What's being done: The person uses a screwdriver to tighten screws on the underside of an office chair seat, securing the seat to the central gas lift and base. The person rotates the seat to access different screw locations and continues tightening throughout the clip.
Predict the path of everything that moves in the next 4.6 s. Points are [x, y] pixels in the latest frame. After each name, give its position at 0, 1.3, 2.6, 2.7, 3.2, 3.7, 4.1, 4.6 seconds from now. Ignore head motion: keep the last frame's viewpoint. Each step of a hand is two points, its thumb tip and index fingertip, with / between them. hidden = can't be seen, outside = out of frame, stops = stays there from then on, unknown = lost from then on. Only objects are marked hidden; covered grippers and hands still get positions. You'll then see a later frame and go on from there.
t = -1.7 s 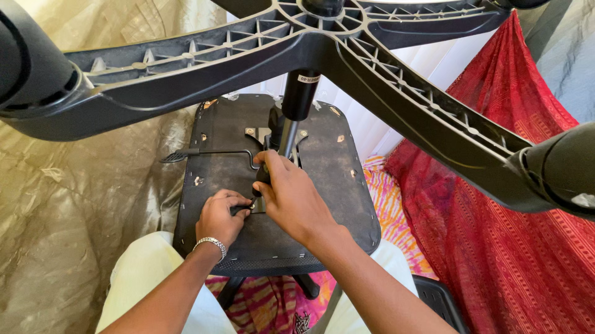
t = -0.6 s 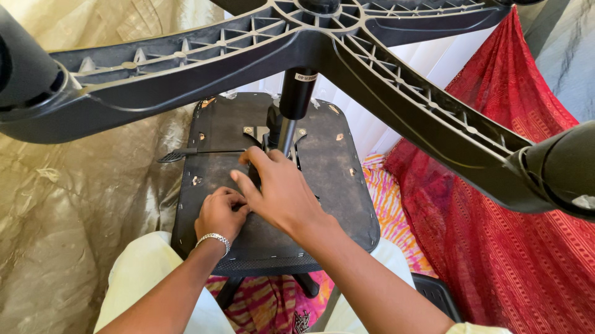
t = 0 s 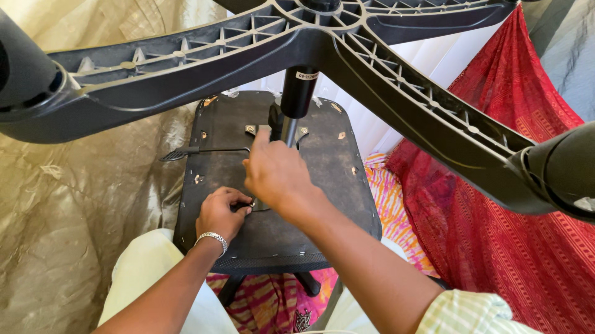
black-handled screwdriver: [256, 190] hidden [257, 175] [257, 171] [251, 176] [252, 165] [262, 164] [259, 167]
left hand: [249, 210]/[249, 201] [244, 216]/[244, 199] [244, 219]/[249, 198] [245, 219]/[249, 198] [265, 187]/[270, 162] [263, 183]/[261, 166] stops
right hand: [247, 164]/[265, 147] [252, 191]/[252, 164] [263, 179]/[254, 165] [254, 175]/[250, 152] [252, 169]/[265, 145] [251, 156]/[270, 145] [261, 169]/[255, 151] [259, 157]/[269, 144]

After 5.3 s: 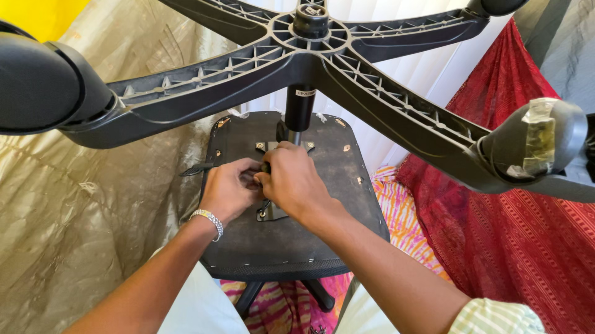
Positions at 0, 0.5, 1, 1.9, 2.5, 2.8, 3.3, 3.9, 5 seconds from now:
left hand: [265, 190]/[263, 171] [265, 185]/[260, 174] [265, 194]/[270, 174] [264, 186]/[267, 166] [269, 188]/[274, 173] [263, 184]/[255, 175] [266, 193]/[269, 178] [252, 197]/[259, 186] [262, 201]/[258, 192]
right hand: [259, 178]/[268, 166] [255, 183]/[267, 159] [261, 187]/[252, 167] [257, 178]/[258, 157] [273, 179]/[266, 165] [256, 172]/[267, 153] [263, 181]/[261, 164] [267, 177]/[261, 158] [250, 188]/[264, 173]

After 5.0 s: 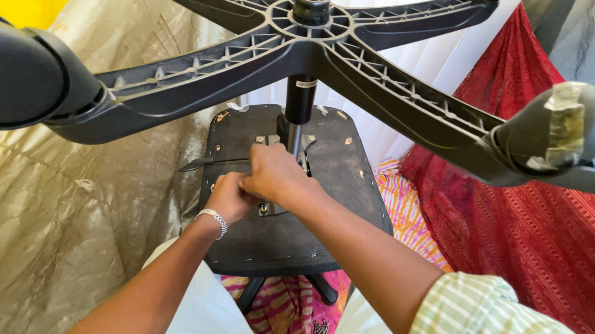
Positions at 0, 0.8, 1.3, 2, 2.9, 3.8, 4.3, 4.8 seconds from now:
left hand: [260, 197]/[256, 187] [256, 232]/[256, 207] stops
right hand: [247, 183]/[261, 167] [250, 182]/[266, 159] [271, 187]/[273, 176] [268, 187]/[258, 177] [254, 175]/[274, 156] [252, 178]/[265, 163] [274, 178]/[280, 178] [241, 171]/[264, 155]

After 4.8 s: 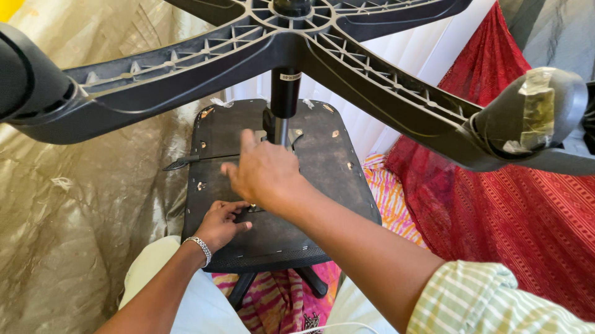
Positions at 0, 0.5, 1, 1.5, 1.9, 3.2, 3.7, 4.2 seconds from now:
right hand: [233, 168]/[256, 152] [243, 189]/[233, 170] [241, 180]/[239, 162] [254, 178]/[257, 170] [252, 163]/[270, 149] [245, 185]/[242, 164] stops

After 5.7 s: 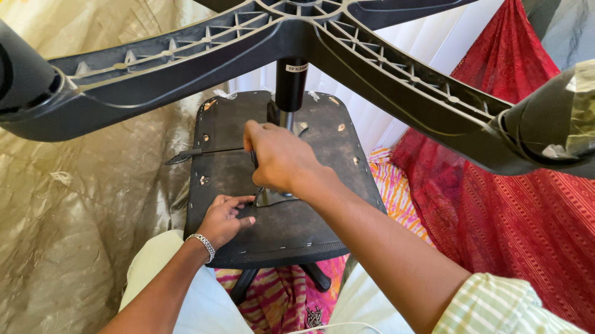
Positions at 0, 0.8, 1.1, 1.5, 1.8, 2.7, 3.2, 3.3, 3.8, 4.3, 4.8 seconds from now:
black-handled screwdriver: [258, 176] [294, 186] [303, 205] [300, 201] [310, 196] [348, 182] [343, 168] [342, 167] [330, 154] [328, 161] [328, 155]
left hand: [253, 221]/[253, 200] [253, 214]/[253, 199] [252, 204]/[250, 198] [242, 197]/[244, 197] [237, 188]/[243, 187] [296, 193]/[297, 188] [309, 205]/[310, 183] [308, 205]/[311, 183] [303, 207]/[311, 186] stops
right hand: [263, 172]/[255, 147] [324, 162]/[329, 158] [333, 199]/[331, 202] [327, 201]/[329, 202] [341, 195]/[341, 199] [355, 179]/[376, 164] [344, 167]/[359, 144] [341, 164]/[354, 140] [329, 139]/[336, 125] [327, 131]/[339, 132] [334, 142]/[332, 125]

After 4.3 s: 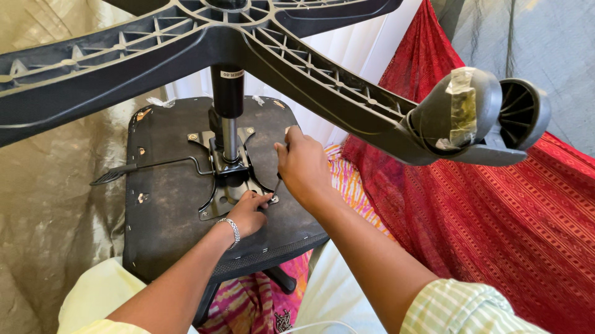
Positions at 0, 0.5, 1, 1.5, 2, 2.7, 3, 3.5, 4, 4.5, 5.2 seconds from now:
left hand: [261, 219]/[272, 196] [262, 220]/[272, 194] [268, 194]/[266, 170] [292, 174]/[281, 148] [289, 173]/[284, 147] [289, 175]/[286, 150] [284, 171]/[272, 153] [284, 172]/[278, 149] [286, 173]/[284, 150] [287, 171]/[286, 146] [283, 172]/[280, 145]
right hand: [275, 142]/[289, 142] [285, 153]/[281, 135] [283, 145]/[288, 124] [279, 155]/[290, 139] [278, 157]/[287, 145] [277, 158]/[288, 140] [276, 157]/[280, 143] [281, 154]/[284, 140] [284, 154]/[285, 135] [284, 155]/[281, 135] [275, 158]/[279, 142]

